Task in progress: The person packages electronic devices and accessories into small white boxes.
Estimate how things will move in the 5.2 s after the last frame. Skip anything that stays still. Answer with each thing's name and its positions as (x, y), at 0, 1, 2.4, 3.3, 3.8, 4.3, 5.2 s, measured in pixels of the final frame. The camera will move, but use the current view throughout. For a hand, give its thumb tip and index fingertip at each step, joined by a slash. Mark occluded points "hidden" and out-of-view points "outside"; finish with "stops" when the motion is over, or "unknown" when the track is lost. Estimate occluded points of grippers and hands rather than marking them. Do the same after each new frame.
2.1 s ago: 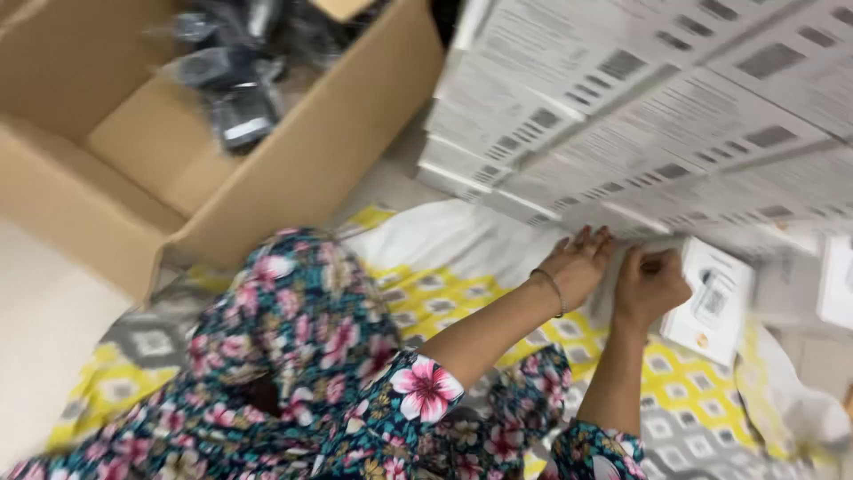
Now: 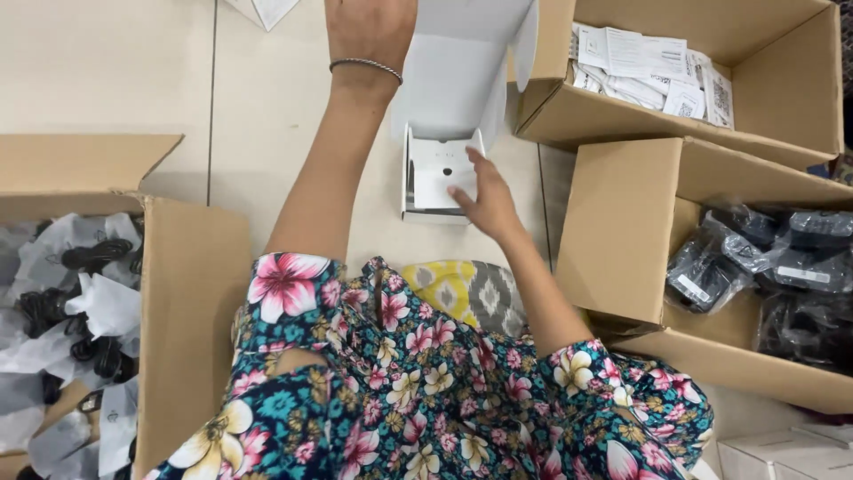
white product box: (446, 167) (445, 179) (471, 168) stops
plastic-wrapped QR speaker device: (704, 273) (704, 273) (683, 295) (566, 202) (494, 261) (490, 259) (470, 290)
right hand: (456, 182)/(467, 151) (457, 219)/(471, 166) (702, 301)/(707, 303) (607, 216)/(596, 206) (544, 249)/(535, 236) (511, 271)/(515, 241) (508, 292)/(501, 283)

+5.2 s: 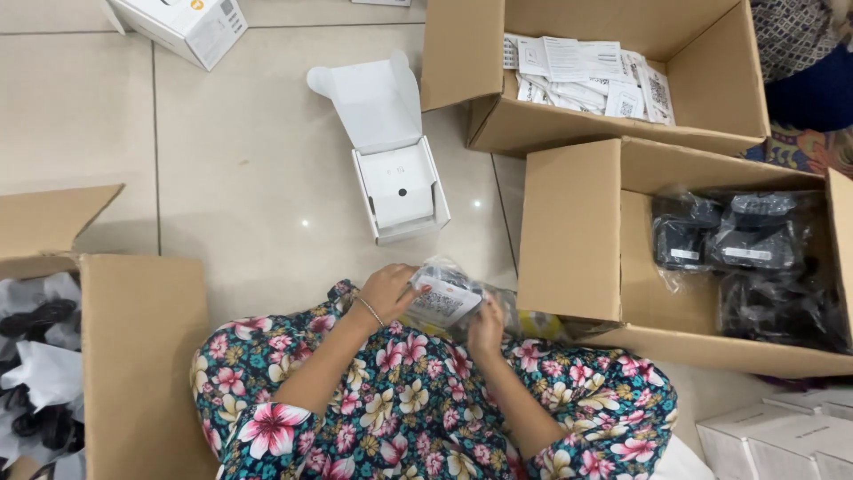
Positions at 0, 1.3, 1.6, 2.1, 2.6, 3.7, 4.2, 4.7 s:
white product box: (400, 187) (401, 157) (402, 167) (399, 171) (410, 152) stops
plastic-wrapped QR speaker device: (444, 297) (405, 172) (406, 174) (402, 174) (412, 155) stops
QR code card packet: hidden hidden hidden hidden hidden (600, 37) (618, 50) (531, 41)
left hand: (424, 292)/(422, 272) (381, 148)/(357, 138) (405, 208)/(363, 158) (406, 210)/(364, 167) (533, 72)/(540, 35) (567, 47)/(563, 35) (566, 37)/(557, 30) (497, 32)/outside
right hand: (485, 295)/(478, 287) (421, 131)/(425, 127) (434, 196)/(450, 153) (417, 208)/(426, 166) (556, 55)/(559, 37) (611, 57)/(616, 59) (643, 34)/(644, 35) (549, 52)/(561, 29)

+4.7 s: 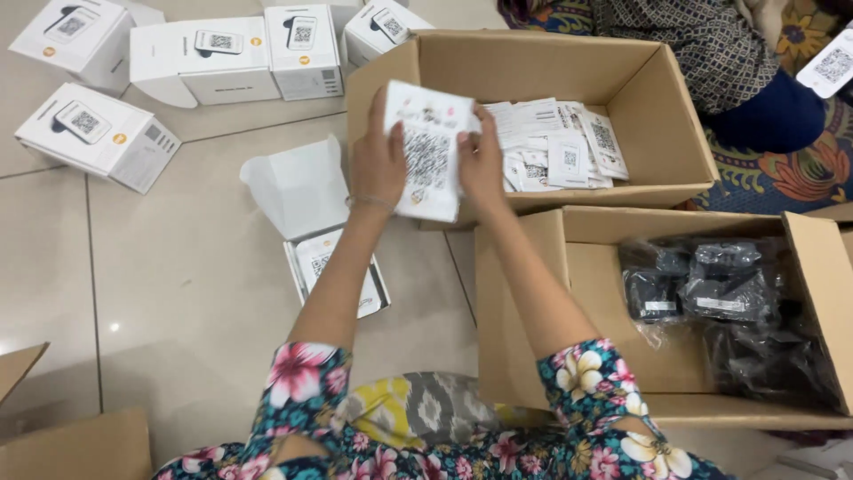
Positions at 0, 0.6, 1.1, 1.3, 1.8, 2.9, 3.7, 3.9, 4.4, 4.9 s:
white product box: (331, 267) (349, 282) (334, 306) (342, 302) (350, 285) (364, 298) (364, 325) (368, 346) (380, 352) (377, 359)
QR code card packet: (426, 151) (337, 293) (315, 314) (320, 306) (320, 306) hidden hidden hidden hidden hidden
left hand: (403, 130)/(385, 95) (338, 276)/(319, 257) (311, 294)/(289, 270) (236, 225)/(225, 225) (294, 266)/(302, 236) (328, 298)/(316, 289) (315, 339)/(319, 298) (309, 369)/(322, 324) (359, 403)/(335, 346) (360, 387)/(348, 359)
right hand: (465, 135)/(474, 111) (378, 261)/(370, 240) (357, 273)/(358, 259) (369, 202)/(378, 202) (384, 262)/(374, 220) (381, 286)/(388, 267) (404, 322)/(388, 282) (407, 351)/(391, 308) (410, 393)/(405, 336) (393, 373)/(407, 318)

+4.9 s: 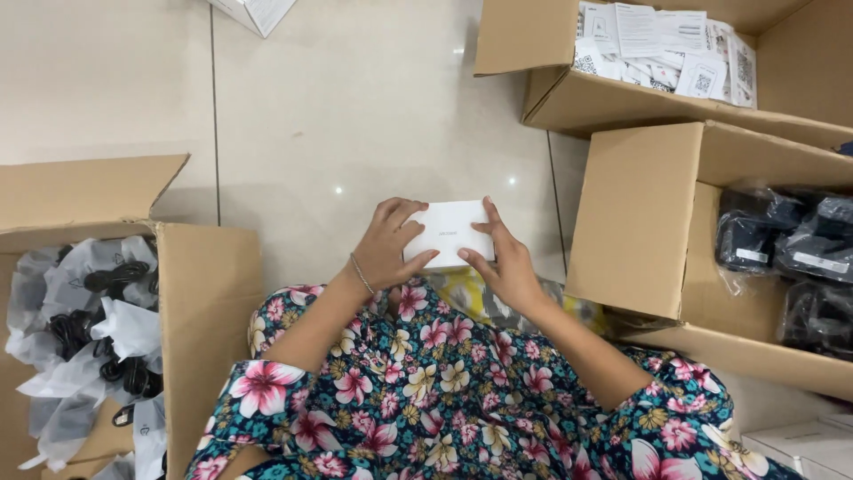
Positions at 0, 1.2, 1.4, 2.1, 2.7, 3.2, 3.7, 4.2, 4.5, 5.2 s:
white product box: (448, 235) (481, 208) (481, 220) outside outside outside hidden hidden hidden hidden
left hand: (431, 255)/(422, 227) (455, 239)/(462, 198) (467, 246)/(458, 184) outside outside outside (691, 343)/(741, 307) (430, 55)/(409, 7) outside outside
right hand: (463, 250)/(485, 202) (496, 251)/(498, 193) (497, 255)/(518, 192) outside outside outside (795, 380)/(775, 364) outside outside outside

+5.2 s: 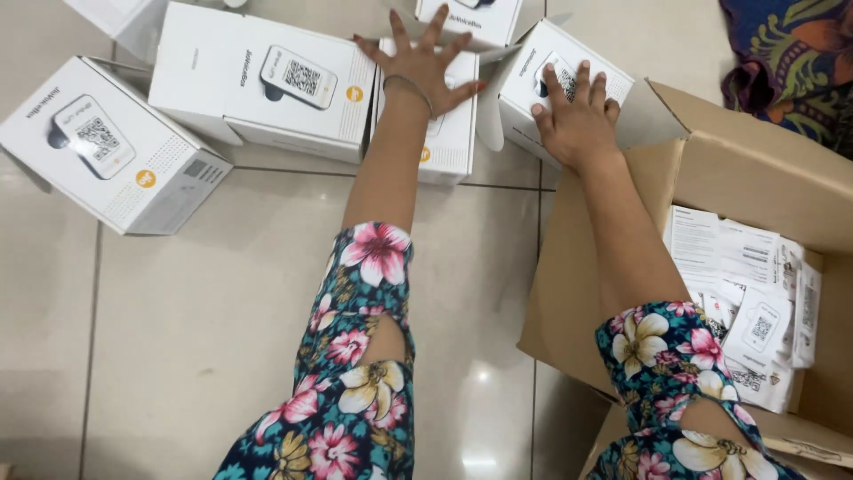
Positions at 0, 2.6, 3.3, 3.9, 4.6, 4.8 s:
white product box: (429, 117) (362, 393) (330, 327) (372, 373) (375, 429) (376, 455)
white product box: (557, 91) (430, 234) (398, 183) stops
white product box: hidden (12, 186) (23, 208) stops
left hand: (478, 93)/(462, 40) (25, 103)/(4, 120) (321, 289)/(271, 240) outside/(255, 381) outside (317, 471)/(311, 452)
right hand: (536, 110)/(549, 72) (473, 248)/(487, 223) (394, 304)/(420, 290) (457, 412)/(450, 415) outside/(376, 452) outside/(375, 473)

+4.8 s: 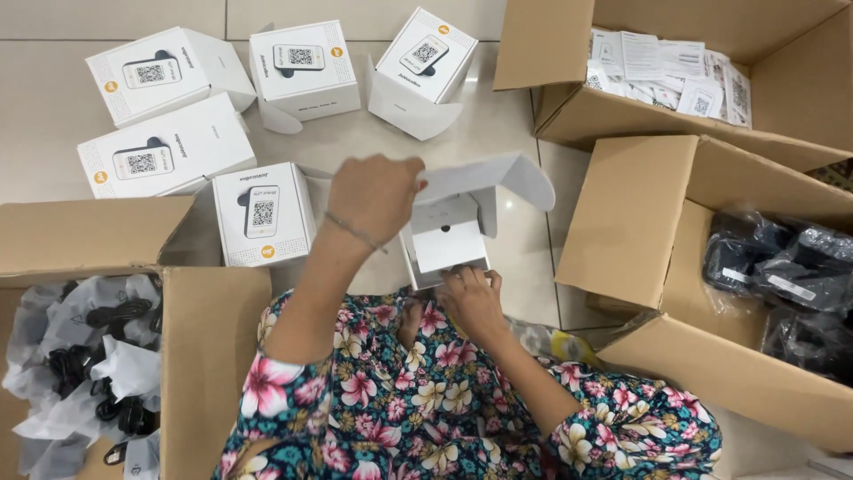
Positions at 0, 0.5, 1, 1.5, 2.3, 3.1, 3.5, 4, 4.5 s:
plastic-wrapped QR speaker device: (800, 280) (800, 280) (800, 280) (775, 281) (738, 256) (503, 298) (491, 305) (504, 294) (431, 209)
left hand: (422, 182)/(413, 182) (441, 277)/(456, 187) (418, 228)/(424, 188) (697, 245)/(692, 220) (682, 243)/(760, 225) (500, 277)/(499, 272) (477, 272)/(494, 250) (491, 284)/(473, 284) (415, 198)/(396, 195)
right hand: (439, 297)/(443, 278) (449, 275)/(463, 213) (457, 254)/(448, 193) (697, 254)/(726, 220) (762, 271)/(742, 265) (523, 319)/(532, 283) (519, 283)/(526, 265) (558, 276)/(521, 271) (457, 213)/(464, 201)

